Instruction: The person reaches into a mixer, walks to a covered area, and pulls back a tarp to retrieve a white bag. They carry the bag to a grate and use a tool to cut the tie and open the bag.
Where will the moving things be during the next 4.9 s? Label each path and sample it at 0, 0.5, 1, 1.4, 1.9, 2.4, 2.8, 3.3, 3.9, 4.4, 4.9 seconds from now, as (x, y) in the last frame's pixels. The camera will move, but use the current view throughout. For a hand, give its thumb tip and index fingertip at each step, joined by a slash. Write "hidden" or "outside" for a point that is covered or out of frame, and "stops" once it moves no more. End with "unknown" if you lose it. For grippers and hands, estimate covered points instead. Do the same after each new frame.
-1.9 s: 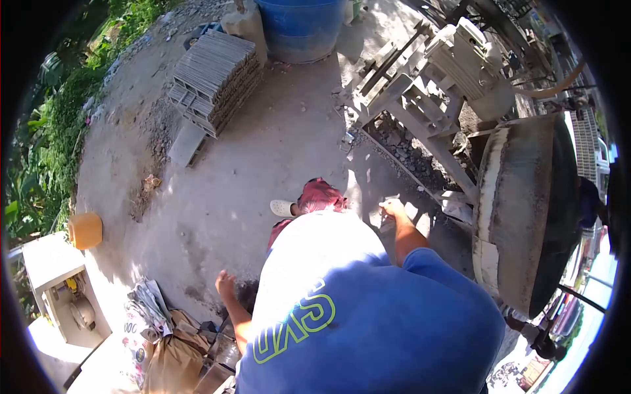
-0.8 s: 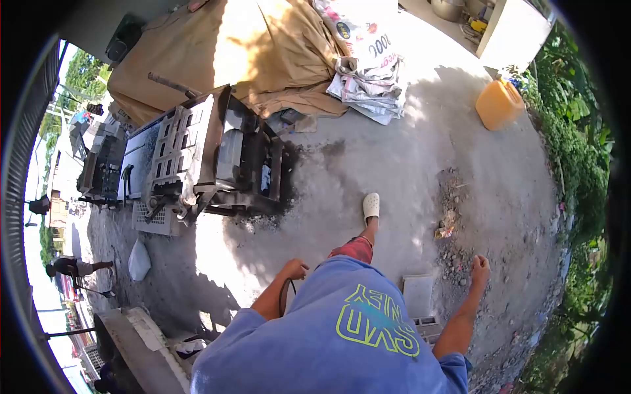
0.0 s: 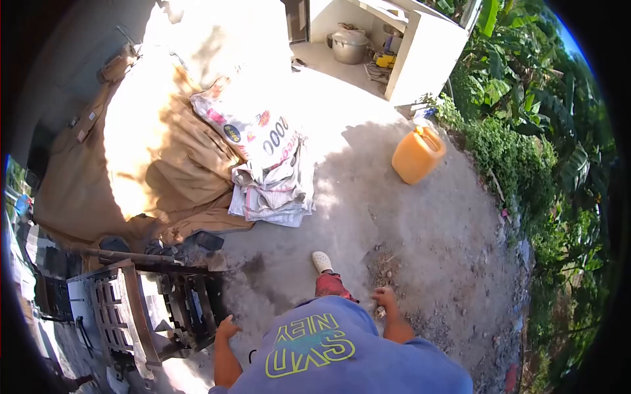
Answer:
left hand: (238, 330)/(231, 316) (253, 312)/(247, 306) (260, 341)/(256, 338) (266, 360)/(267, 366) (289, 393)/outside outside outside outside outside outside outside
right hand: (370, 297)/(375, 293) (356, 205)/(361, 206) (341, 233)/(342, 234) (296, 192)/(305, 199) (284, 282)/(293, 277) (210, 296)/(211, 294) (210, 337)/(215, 336) outside outside outside outside/(126, 393)

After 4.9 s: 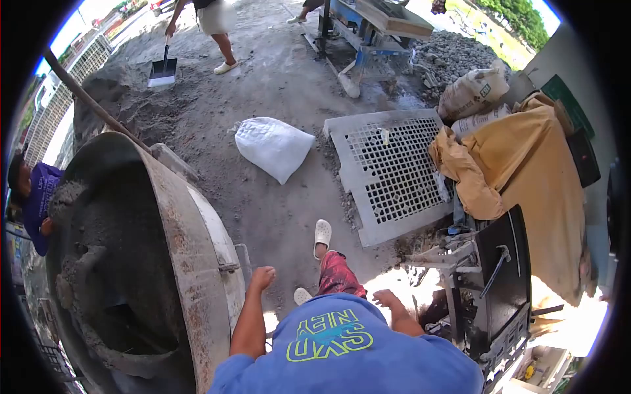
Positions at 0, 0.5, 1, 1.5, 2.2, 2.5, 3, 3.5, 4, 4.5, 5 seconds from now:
white tied sack: (273, 147) (273, 147) (273, 147) (273, 147) (271, 146) (280, 133) (315, 140) (306, 130) (306, 138) (309, 151) (307, 144)
left hand: (274, 273)/(275, 272) (223, 168)/(226, 177) (219, 137)/(219, 139) (234, 131)/(234, 128) (239, 127)/(237, 130) (254, 121)/(251, 123) (312, 135)/(310, 138) (304, 119)/(300, 124) (314, 121)/(310, 128) (306, 132)/(302, 138) (316, 119)/(311, 124)
right hand: (374, 292)/(373, 293) (344, 142)/(349, 152) (258, 105)/(264, 111) (291, 130)/(292, 135) (350, 174)/(349, 180) (371, 152)/(369, 156) (320, 118)/(309, 128) (306, 119)/(299, 123) (305, 117)/(302, 120) (312, 126)/(316, 133) (315, 111)/(320, 117)

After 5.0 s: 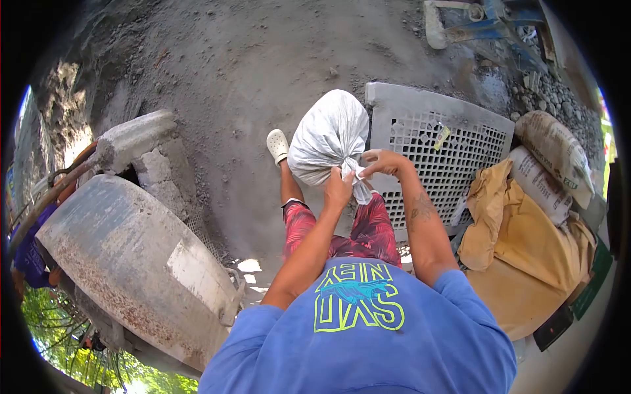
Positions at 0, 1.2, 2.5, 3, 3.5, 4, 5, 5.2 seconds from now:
left hand: (352, 174)/(342, 173) (328, 176)/(333, 179) (340, 168)/(338, 173) (341, 170)/(338, 172) (341, 168)/(337, 171) (346, 170)/(341, 172) (340, 174)/(339, 175) (337, 178)/(335, 178)
right hand: (356, 171)/(361, 165) (348, 159)/(348, 170) (346, 160)/(353, 175) (347, 164)/(353, 167) (351, 163)/(351, 163) (351, 167)/(360, 166) (361, 173)/(368, 167) (364, 177)/(365, 167)

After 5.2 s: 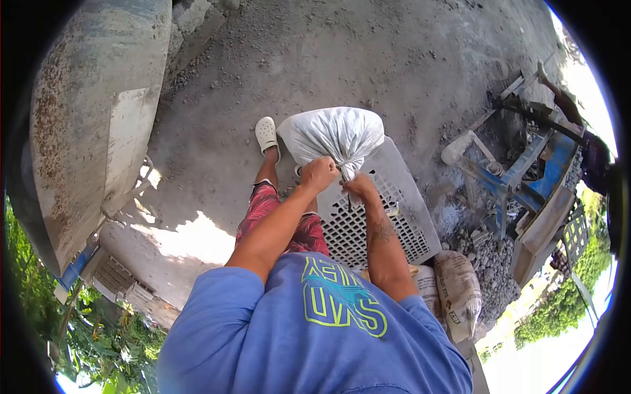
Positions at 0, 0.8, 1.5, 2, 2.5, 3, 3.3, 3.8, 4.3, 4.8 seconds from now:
right hand: (344, 187)/(348, 182) (343, 174)/(351, 175) (343, 174)/(351, 176) (344, 174)/(346, 177) (345, 176)/(345, 176) (343, 179)/(350, 177) (341, 182)/(351, 177) stops

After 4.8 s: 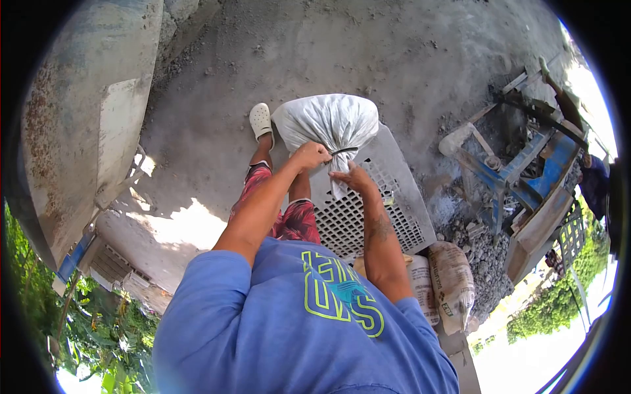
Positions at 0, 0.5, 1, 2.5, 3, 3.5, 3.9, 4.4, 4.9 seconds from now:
white tied sack: (326, 124) (325, 124) (323, 123) (341, 124) (344, 123) (338, 120) (339, 119) (339, 136) (334, 151)
thin black tie strip: (341, 151) (336, 153) (329, 165) hidden hidden hidden hidden hidden hidden
left hand: (332, 157)/(327, 160) (325, 154)/(321, 153) (329, 156)/(326, 162) (335, 163)/(334, 159) (320, 157)/(317, 143) (334, 144)/(330, 140) (327, 138)/(317, 138) (322, 172)/(319, 171) (328, 191)/(321, 192)
right hand: (330, 175)/(349, 165) (342, 175)/(334, 167) (332, 172)/(346, 165) (325, 173)/(334, 162) (328, 170)/(339, 160) (327, 161)/(336, 156) (334, 150)/(335, 151) (332, 175)/(332, 173) (337, 206)/(334, 205)

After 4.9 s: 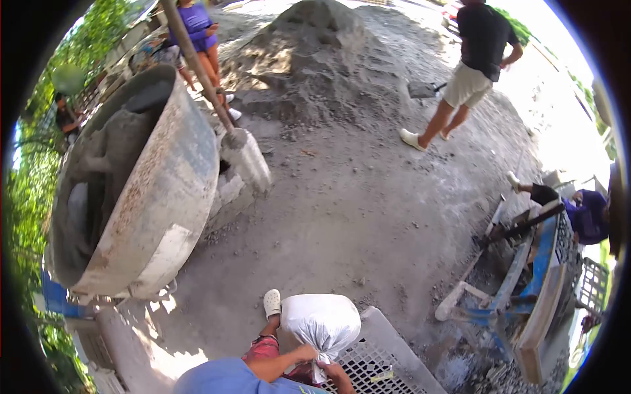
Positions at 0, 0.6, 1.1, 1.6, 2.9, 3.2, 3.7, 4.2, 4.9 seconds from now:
white tied sack: (320, 323) (321, 317) (318, 310) (311, 306) (311, 311) (317, 313) (330, 315) (336, 317) (323, 315)
left hand: (316, 355)/(310, 357) (315, 341)/(310, 341) (306, 336)/(304, 336) (313, 331)/(309, 333) (312, 348)/(315, 344) (322, 342)/(320, 330) (320, 338)/(320, 334) (333, 339)/(323, 333) (318, 344)/(310, 342)
right hand: (318, 361)/(317, 363) (323, 336)/(315, 338) (315, 348)/(316, 349) (314, 348)/(317, 346) (319, 336)/(313, 337) (328, 342)/(318, 339) (309, 339)/(308, 338) (295, 342)/(298, 340) (334, 335)/(324, 335)

